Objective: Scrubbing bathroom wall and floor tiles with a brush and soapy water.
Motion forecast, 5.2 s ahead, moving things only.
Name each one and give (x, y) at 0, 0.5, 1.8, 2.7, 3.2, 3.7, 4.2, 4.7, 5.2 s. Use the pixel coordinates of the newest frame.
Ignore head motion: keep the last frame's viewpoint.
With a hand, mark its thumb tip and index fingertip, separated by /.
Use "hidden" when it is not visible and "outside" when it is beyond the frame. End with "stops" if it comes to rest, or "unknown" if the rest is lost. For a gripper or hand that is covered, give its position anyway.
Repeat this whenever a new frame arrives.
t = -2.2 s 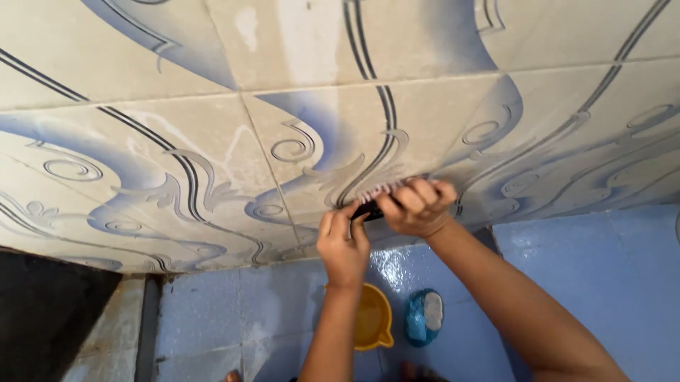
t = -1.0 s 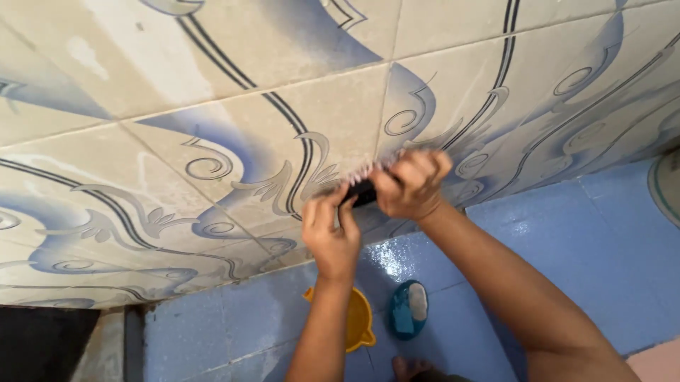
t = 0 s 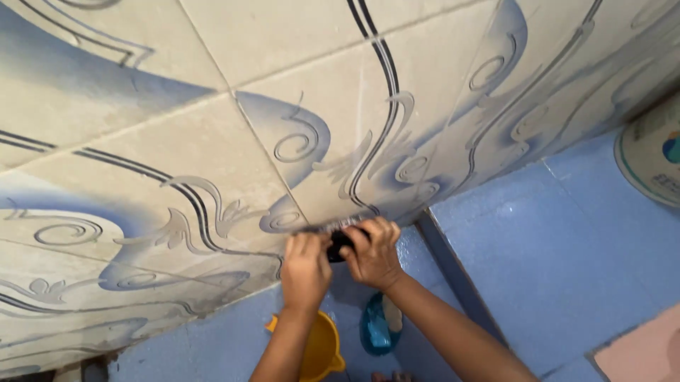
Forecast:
black scrub brush with white bristles: (340, 238) (343, 234) (413, 192) (417, 215) (407, 232) (420, 265) (420, 268) (417, 264) (393, 315)
yellow plastic mug: (314, 346) (314, 346) (331, 318) (351, 293) (352, 291) (349, 279) stops
left hand: (321, 245)/(326, 238) (321, 244)/(316, 235) (306, 299)/(304, 299) (375, 307)/(353, 289) (363, 287)/(356, 285) (374, 248)/(380, 257) (374, 289)/(362, 268) (386, 325)/(387, 309) (368, 326)/(363, 310)
right hand: (344, 249)/(347, 228) (338, 251)/(328, 234) (393, 204)/(434, 178) (407, 210)/(440, 208) (405, 226)/(419, 222) (403, 247)/(407, 239) (420, 256)/(421, 239) (415, 288)/(420, 249) (403, 349)/(386, 316)

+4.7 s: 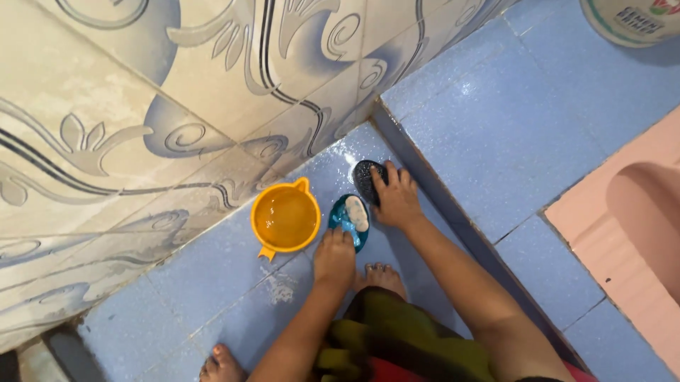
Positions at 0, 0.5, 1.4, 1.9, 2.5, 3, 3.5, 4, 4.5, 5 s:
black scrub brush with white bristles: (373, 183) (353, 242) (362, 151) (350, 158) (359, 146) (358, 142) (354, 148) (352, 148) (354, 153) (368, 158)
yellow plastic mug: (286, 218) (286, 218) (299, 235) (293, 237) (296, 238) (333, 198) (330, 204) (329, 200) stops
left hand: (349, 252)/(348, 236) (336, 255)/(328, 241) (343, 228)/(332, 226) (329, 228)/(316, 219) (332, 225)/(317, 223) (338, 234)/(348, 218) (344, 235)/(345, 224) (356, 236)/(345, 221) (358, 235)/(345, 225) (355, 230)/(344, 220)
right hand: (375, 208)/(374, 166) (368, 273)/(346, 244) (366, 137)/(361, 137) (353, 147)/(343, 153) (360, 134)/(352, 138) (353, 134)/(350, 136) (349, 137)/(345, 142) (347, 140)/(346, 144) (349, 144)/(346, 145) (351, 178)/(363, 148)

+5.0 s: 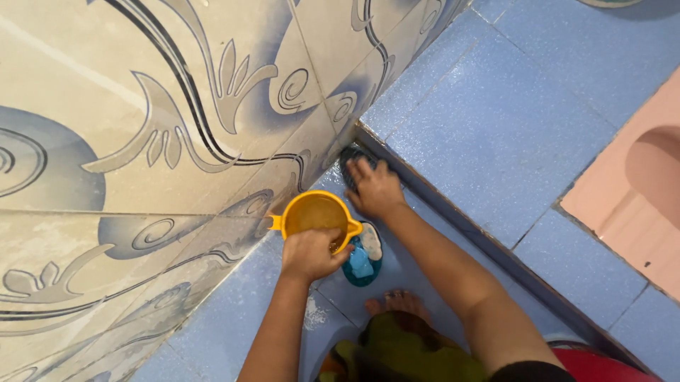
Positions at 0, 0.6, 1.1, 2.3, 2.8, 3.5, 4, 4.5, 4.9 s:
black scrub brush with white bristles: (357, 170) (359, 165) (362, 175) (361, 165) (355, 163) (337, 175) (337, 172) (333, 164) (313, 179)
yellow plastic mug: (316, 222) (315, 224) (316, 226) (317, 220) (283, 265) (288, 257) (289, 265) (289, 254) (290, 252)
left hand: (351, 249)/(340, 239) (348, 248)/(340, 235) (344, 250)/(335, 240) (349, 245)/(344, 234) (319, 278)/(314, 269) (322, 272)/(316, 270) (323, 273)/(317, 272) (324, 265)/(320, 262) (323, 261)/(320, 256)
right hand: (343, 193)/(350, 160) (343, 183)/(353, 154) (345, 191)/(357, 163) (348, 184)/(355, 154) (340, 185)/(350, 156) (343, 162)/(329, 170) (342, 156)/(334, 166) (327, 158)/(331, 156) (310, 162)/(307, 174)

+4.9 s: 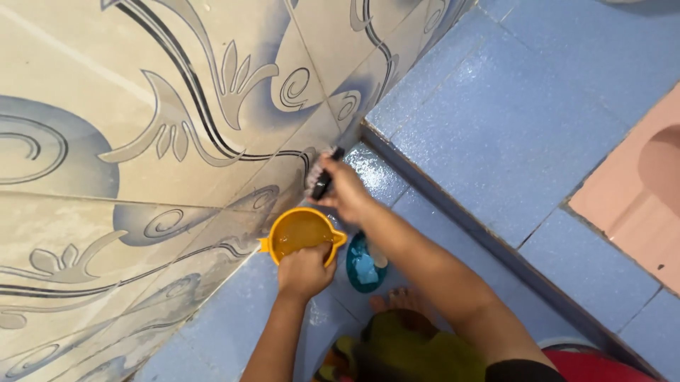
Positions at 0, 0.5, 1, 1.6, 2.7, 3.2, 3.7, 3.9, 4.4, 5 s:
black scrub brush with white bristles: (324, 174) (322, 174) (324, 171) (324, 132) (261, 148) (313, 93) (237, 185) (315, 129) (223, 178) (208, 194)
yellow plastic mug: (302, 239) (302, 239) (304, 239) (288, 239) stops
left hand: (333, 255)/(329, 251) (335, 257)/(329, 250) (338, 257)/(336, 248) (260, 246)/(266, 240) (206, 272)/(190, 236) (192, 253)/(186, 229) (196, 245)/(192, 210) (207, 246)/(203, 220) (195, 214)/(205, 213) (167, 217)/(201, 207)
right hand: (321, 157)/(319, 169) (325, 156)/(315, 163) (318, 182)/(317, 161) (308, 117)/(308, 122) (235, 151)/(255, 127) (285, 96)/(330, 69) (209, 221)/(242, 170) (283, 145)/(320, 104) (194, 206)/(230, 154) (183, 246)/(194, 192)

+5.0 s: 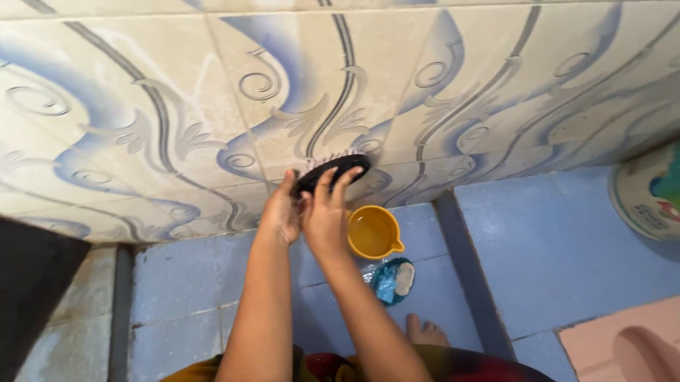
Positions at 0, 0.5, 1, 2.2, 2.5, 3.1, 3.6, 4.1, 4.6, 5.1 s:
black scrub brush with white bristles: (330, 173) (392, 177) (356, 178) (395, 175) (308, 187) (279, 190) (363, 173) (337, 197) (318, 167) (289, 187)
left hand: (289, 171)/(305, 180) (315, 196)/(323, 202) (326, 185)/(344, 189) (317, 188)/(323, 194) (273, 189)/(285, 201) (236, 187)/(252, 194) (341, 169)/(345, 177) (314, 197)/(319, 203) (290, 166)/(288, 167) (268, 191)/(253, 183)
right hand: (304, 192)/(332, 165) (366, 180)/(406, 168) (335, 188)/(368, 170) (368, 176)/(406, 168) (273, 204)/(311, 179) (246, 215)/(278, 183) (365, 183)/(388, 171) (341, 187)/(376, 179) (316, 174)/(368, 164) (299, 189)/(327, 173)

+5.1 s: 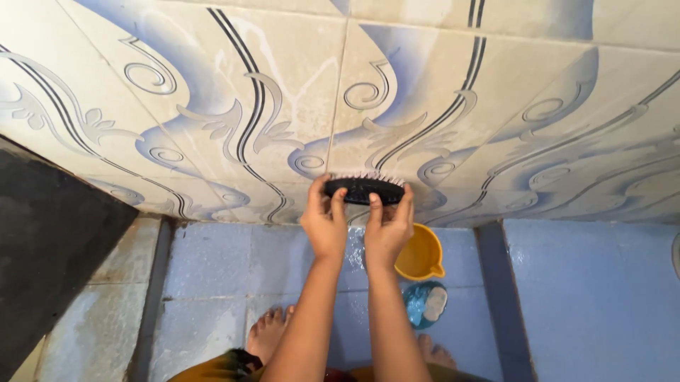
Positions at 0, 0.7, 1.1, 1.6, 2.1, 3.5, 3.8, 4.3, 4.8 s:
black scrub brush with white bristles: (363, 189) (339, 182) (330, 196) (319, 167) (343, 185) (346, 199) (320, 180) (313, 212) (306, 187)
left hand: (341, 189)/(328, 177) (329, 173)/(301, 167) (316, 197)/(303, 188) (309, 160)/(286, 148) (333, 175)/(317, 170) (332, 191)/(315, 189) (307, 174)/(282, 164) (298, 206)/(282, 203) (293, 183)/(276, 174)
right hand: (374, 194)/(406, 184) (357, 188)/(382, 172) (348, 200)/(364, 188) (344, 171)/(363, 154) (362, 189)/(375, 174) (365, 198)/(376, 181) (340, 184)/(363, 170) (329, 214)/(343, 201) (322, 192)/(342, 184)

